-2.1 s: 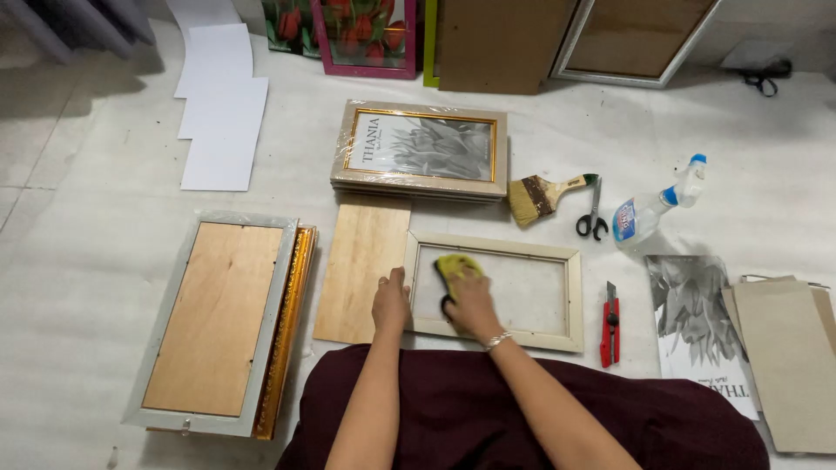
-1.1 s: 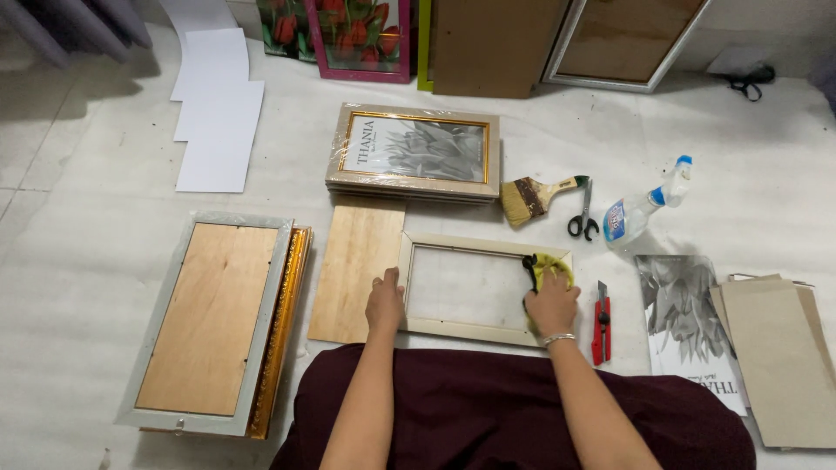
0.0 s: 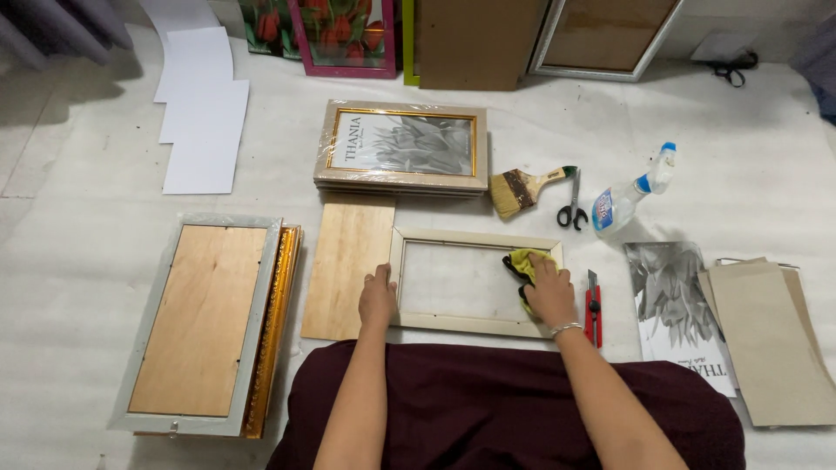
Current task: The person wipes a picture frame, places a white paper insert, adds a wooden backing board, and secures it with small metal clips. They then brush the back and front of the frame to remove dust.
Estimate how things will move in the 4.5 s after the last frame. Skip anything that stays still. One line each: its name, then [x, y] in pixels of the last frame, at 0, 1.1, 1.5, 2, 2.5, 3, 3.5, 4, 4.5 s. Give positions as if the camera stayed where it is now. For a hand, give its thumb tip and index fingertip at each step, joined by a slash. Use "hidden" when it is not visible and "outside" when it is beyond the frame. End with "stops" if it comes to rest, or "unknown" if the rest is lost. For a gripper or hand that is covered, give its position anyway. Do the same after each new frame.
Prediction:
yellow cloth with black trim: [528, 269] [512, 264] [490, 273] [502, 288] [604, 260] [599, 265] stops
paper insert with white back and printed front: [677, 315] [677, 315] [677, 315] [677, 315] [677, 315] [677, 315] [677, 315] [675, 305] [670, 285]
left hand: [393, 284]/[388, 270] [397, 289]/[389, 271] [397, 289]/[388, 270] [396, 286]/[387, 268] [396, 286]/[387, 268] [397, 286]/[385, 270] [399, 287]/[385, 270] [400, 286]/[386, 268] [410, 282]/[402, 260]
right hand: [530, 288]/[534, 259] [507, 276]/[510, 260] [483, 292]/[485, 272] [511, 296]/[507, 281] [588, 267]/[601, 249] [553, 283]/[558, 271] [623, 283]/[619, 289] [634, 286]/[640, 287] [666, 278]/[671, 274]

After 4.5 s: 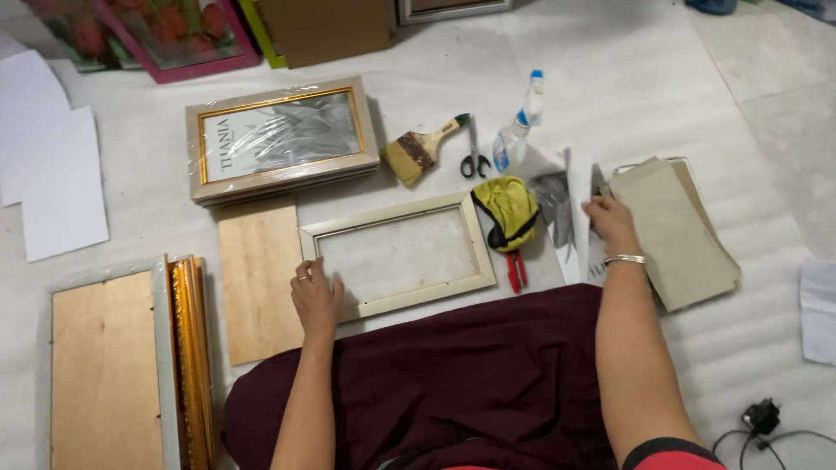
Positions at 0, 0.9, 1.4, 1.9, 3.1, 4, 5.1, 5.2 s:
paper insert with white back and printed front: [584, 215] [373, 211] [389, 275] [374, 275] [358, 290] [332, 308] [150, 394] [150, 394]
left hand: [335, 281]/[320, 260] [328, 261]/[356, 268] [355, 292]/[339, 275] [339, 283]/[319, 261] [361, 298]/[334, 265] [360, 298]/[338, 266] [271, 315]/[218, 316] [270, 316]/[219, 316]
right hand: [583, 207]/[587, 201] [467, 221]/[473, 220] [457, 267]/[465, 267] [463, 263]/[477, 259] [435, 275]/[457, 248] [440, 272]/[457, 248] [310, 335]/[300, 311] [300, 337]/[294, 315]

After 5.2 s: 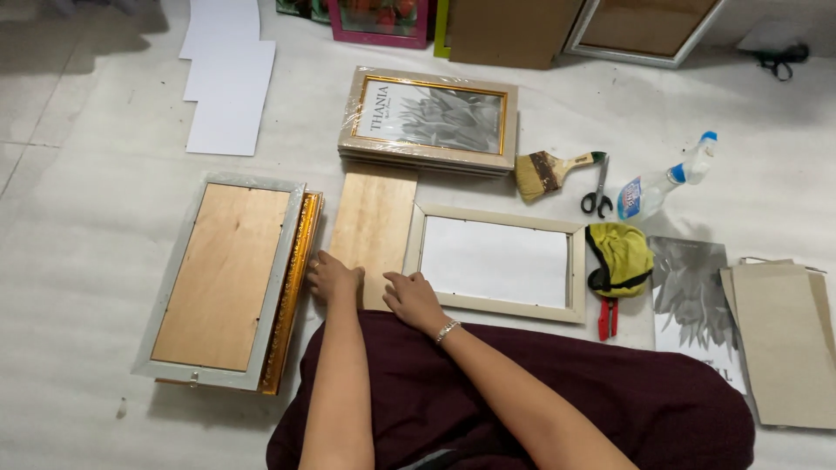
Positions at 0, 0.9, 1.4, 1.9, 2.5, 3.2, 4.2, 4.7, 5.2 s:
plywood backing board: [371, 240] [357, 214] [489, 263] [497, 246] [495, 259] stops
left hand: [362, 270]/[320, 254] [325, 241]/[320, 235] [430, 247]/[437, 238] [408, 251]/[402, 242] [418, 278]/[419, 250] [420, 274]/[415, 260] [433, 297]/[412, 261] stops
right hand: [387, 298]/[386, 277] [432, 282]/[428, 266] [572, 262]/[578, 264] [586, 267]/[573, 269] [564, 277]/[575, 275] [558, 283]/[573, 269] [538, 307]/[569, 270] stops

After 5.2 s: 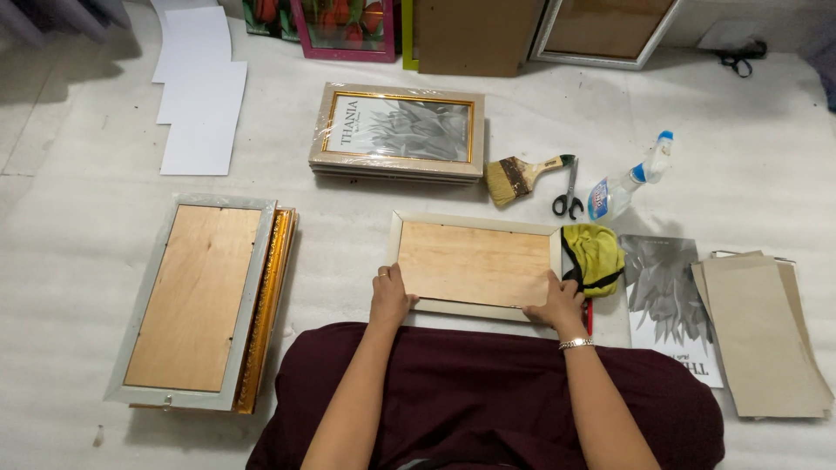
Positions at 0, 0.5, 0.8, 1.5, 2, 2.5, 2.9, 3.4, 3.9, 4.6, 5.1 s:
left hand: [417, 301]/[396, 267] [416, 302]/[393, 272] [409, 309]/[387, 278] [414, 306]/[392, 282] [415, 310]/[390, 279] [421, 310]/[391, 276] [400, 284]/[392, 266] [402, 274]/[400, 265] [405, 273]/[388, 260] [393, 268]/[381, 259] [393, 268]/[382, 260]
right hand: [523, 310]/[553, 272] [522, 295]/[548, 270] [514, 304]/[544, 269] [516, 308]/[547, 268] [517, 310]/[548, 268] [516, 309]/[548, 268] [514, 311]/[547, 268] [470, 313]/[470, 266] [478, 306]/[472, 270] stops

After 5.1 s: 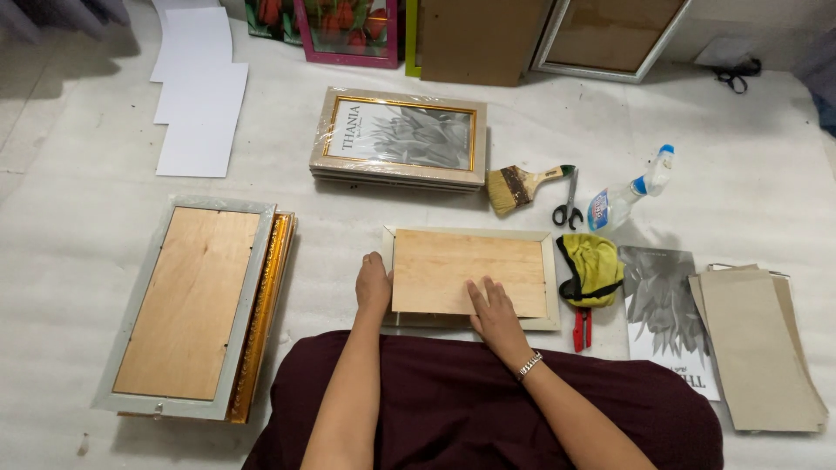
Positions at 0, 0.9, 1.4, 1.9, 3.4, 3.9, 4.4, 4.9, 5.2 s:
left hand: [390, 272]/[380, 265] [395, 273]/[391, 264] [408, 291]/[390, 265] [408, 293]/[390, 262] [419, 310]/[400, 271] [416, 307]/[402, 270] [420, 307]/[395, 268] [418, 298]/[394, 265] [421, 294]/[395, 263]
right hand: [473, 315]/[467, 281] [471, 314]/[465, 283] [519, 295]/[540, 275] [521, 301]/[545, 278] [502, 314]/[529, 274] [500, 310]/[529, 272] [495, 308]/[510, 272] [453, 329]/[437, 308] [437, 322]/[433, 301]

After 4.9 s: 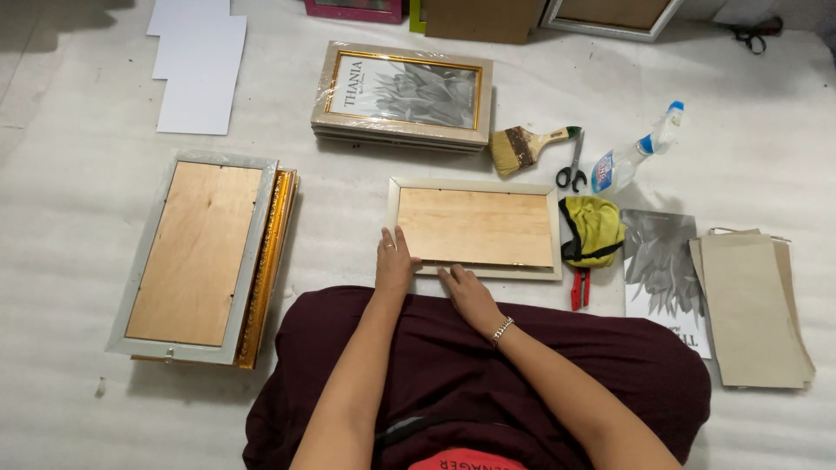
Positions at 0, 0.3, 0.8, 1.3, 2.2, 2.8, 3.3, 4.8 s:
left hand: [420, 260]/[397, 227] [423, 256]/[398, 225] [423, 258]/[399, 226] [422, 259]/[398, 227] [417, 252]/[406, 227] [411, 262]/[400, 227] [422, 253]/[400, 221] [482, 269]/[485, 220]
right hand: [455, 289]/[440, 269] [439, 283]/[436, 262] [440, 272]/[436, 261] [439, 273]/[436, 263] [532, 254]/[557, 237] [517, 260]/[540, 234] stops

